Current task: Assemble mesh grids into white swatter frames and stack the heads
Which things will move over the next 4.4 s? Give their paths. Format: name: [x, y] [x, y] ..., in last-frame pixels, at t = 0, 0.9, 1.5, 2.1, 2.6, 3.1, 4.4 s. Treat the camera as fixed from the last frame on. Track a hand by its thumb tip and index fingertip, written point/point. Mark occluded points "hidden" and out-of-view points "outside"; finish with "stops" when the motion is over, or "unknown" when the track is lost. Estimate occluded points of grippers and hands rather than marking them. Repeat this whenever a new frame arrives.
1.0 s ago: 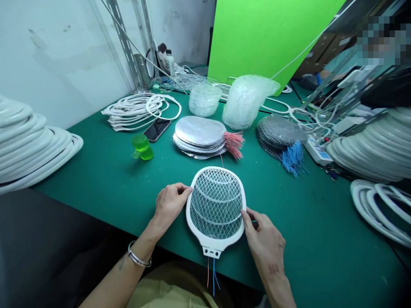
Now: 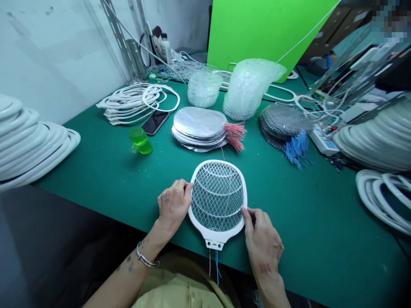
small green bottle: [141, 142] [141, 142] [141, 142] [155, 155] [191, 209] [198, 153] [242, 223]
left hand: [191, 184]/[187, 191] [197, 221]/[204, 176] [232, 179]/[236, 164] [170, 158]/[163, 138] [200, 224]/[205, 198] [210, 164]/[207, 143] [256, 246]/[265, 214]
right hand: [246, 209]/[247, 215] [222, 228]/[236, 192] [220, 233]/[236, 191] [217, 233]/[235, 190] [216, 236]/[235, 191] [219, 233]/[235, 191] [245, 212]/[237, 189]

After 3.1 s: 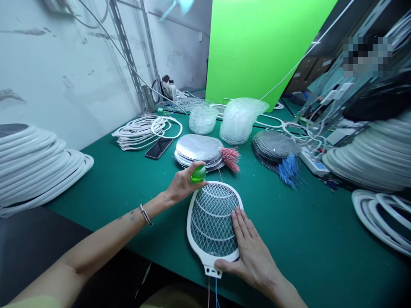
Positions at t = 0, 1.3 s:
small green bottle: [198, 175] [241, 245]
left hand: [208, 185]/[205, 166] [252, 266]/[257, 232]
right hand: [219, 258]/[233, 212] [244, 233]/[235, 210]

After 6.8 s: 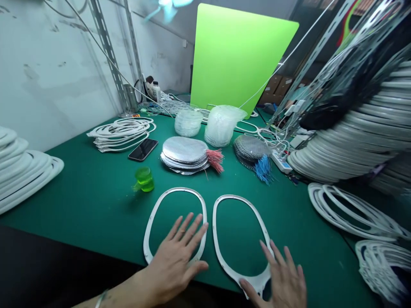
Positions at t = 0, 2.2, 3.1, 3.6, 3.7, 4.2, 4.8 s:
white swatter frame: [176, 229] [172, 214] stops
white swatter frame: [242, 241] [234, 227] stops
metal mesh with blue wire: hidden [270, 121] [253, 235] [247, 230] [245, 228] [237, 223] [237, 223]
right hand: [238, 270]/[255, 242] [282, 132]/[281, 135] [254, 256]/[252, 243] [249, 252]/[247, 242] [248, 250]/[246, 241] [240, 244]/[238, 239] [238, 243]/[235, 241]

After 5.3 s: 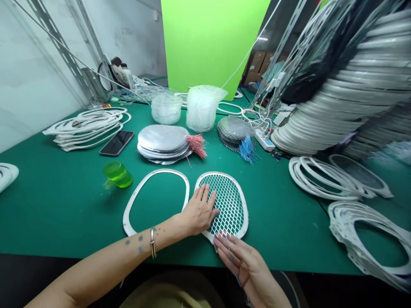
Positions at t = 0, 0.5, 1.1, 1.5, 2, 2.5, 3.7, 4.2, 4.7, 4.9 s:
metal mesh with blue wire: [222, 205] [220, 203] [220, 203] [220, 203] [221, 203] [222, 206] [231, 206] stops
clear plastic spacer grid: hidden hidden hidden hidden hidden hidden hidden [201, 88] [214, 79] [231, 151]
left hand: [218, 209]/[216, 190] [217, 208]/[215, 190] [229, 281]/[234, 277] [226, 265]/[233, 276] [222, 260]/[233, 250] [209, 218]/[210, 196] [219, 216]/[222, 193] unknown
right hand: [229, 235]/[222, 232] [222, 231]/[217, 202] [221, 240]/[212, 204] [222, 243]/[213, 204] [221, 244]/[213, 204] [227, 245]/[222, 200] unknown

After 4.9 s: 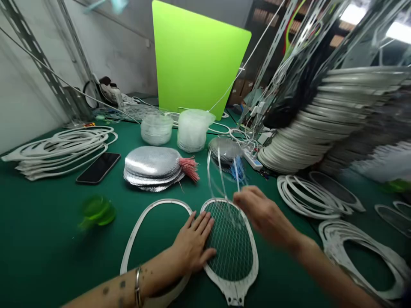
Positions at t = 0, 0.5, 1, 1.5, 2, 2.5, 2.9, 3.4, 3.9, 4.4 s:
clear plastic spacer grid: [226, 182] [231, 244] [231, 242] stops
left hand: [216, 251]/[216, 220] [204, 226]/[215, 219] [218, 200]/[218, 199] [219, 199]/[219, 202] [219, 200]/[218, 203] [219, 207]/[221, 205] [218, 206]/[224, 199] [225, 286]/[229, 286] [222, 288]/[229, 286] [221, 303]/[235, 287]
right hand: [242, 201]/[231, 201] [245, 269]/[241, 274] [244, 263]/[242, 274] [241, 261]/[237, 269] [238, 263]/[233, 269] [230, 209]/[223, 201] [237, 213]/[231, 203] outside outside [248, 304]/[235, 290]

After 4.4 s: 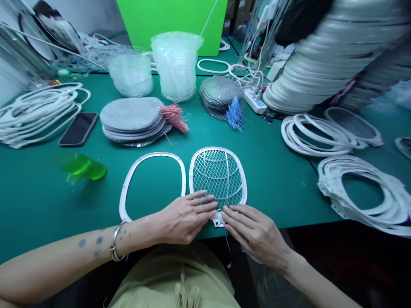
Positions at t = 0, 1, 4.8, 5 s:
white swatter frame: [153, 190] [153, 190] [173, 176] [171, 198]
clear plastic spacer grid: [218, 180] [218, 180] [261, 192] [261, 192]
metal mesh with blue wire: hidden hidden [223, 48] [199, 110]
left hand: [207, 225]/[221, 214] [216, 211]/[220, 177] [183, 166]/[189, 155] [172, 129]/[176, 128]
right hand: [230, 224]/[220, 216] [219, 211]/[221, 180] [238, 65]/[237, 68] [208, 130]/[218, 126]

